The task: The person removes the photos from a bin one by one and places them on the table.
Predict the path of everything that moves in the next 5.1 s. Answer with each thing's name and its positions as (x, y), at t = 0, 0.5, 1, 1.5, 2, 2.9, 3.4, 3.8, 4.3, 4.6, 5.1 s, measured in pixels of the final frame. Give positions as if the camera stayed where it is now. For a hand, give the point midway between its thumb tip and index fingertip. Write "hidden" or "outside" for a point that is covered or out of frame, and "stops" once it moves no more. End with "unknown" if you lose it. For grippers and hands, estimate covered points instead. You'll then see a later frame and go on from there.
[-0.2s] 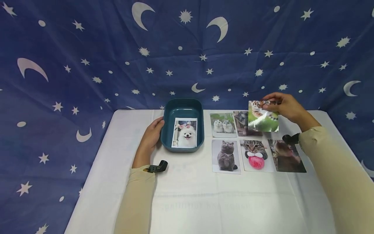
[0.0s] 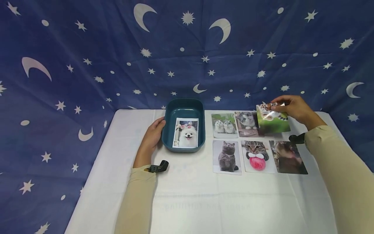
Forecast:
tiger cub photo with green background: (273, 118) (275, 124) (275, 126) (272, 128) stops
white fluffy dog photo: (186, 133) (186, 133) (186, 133) (186, 133) (186, 133) (186, 133) (183, 135) (182, 133) (181, 130) (188, 126) (232, 121)
right hand: (270, 106) (271, 111) (272, 114) (248, 98) (192, 96) (173, 119) (177, 122) (178, 120) (179, 117) (187, 110) (232, 105)

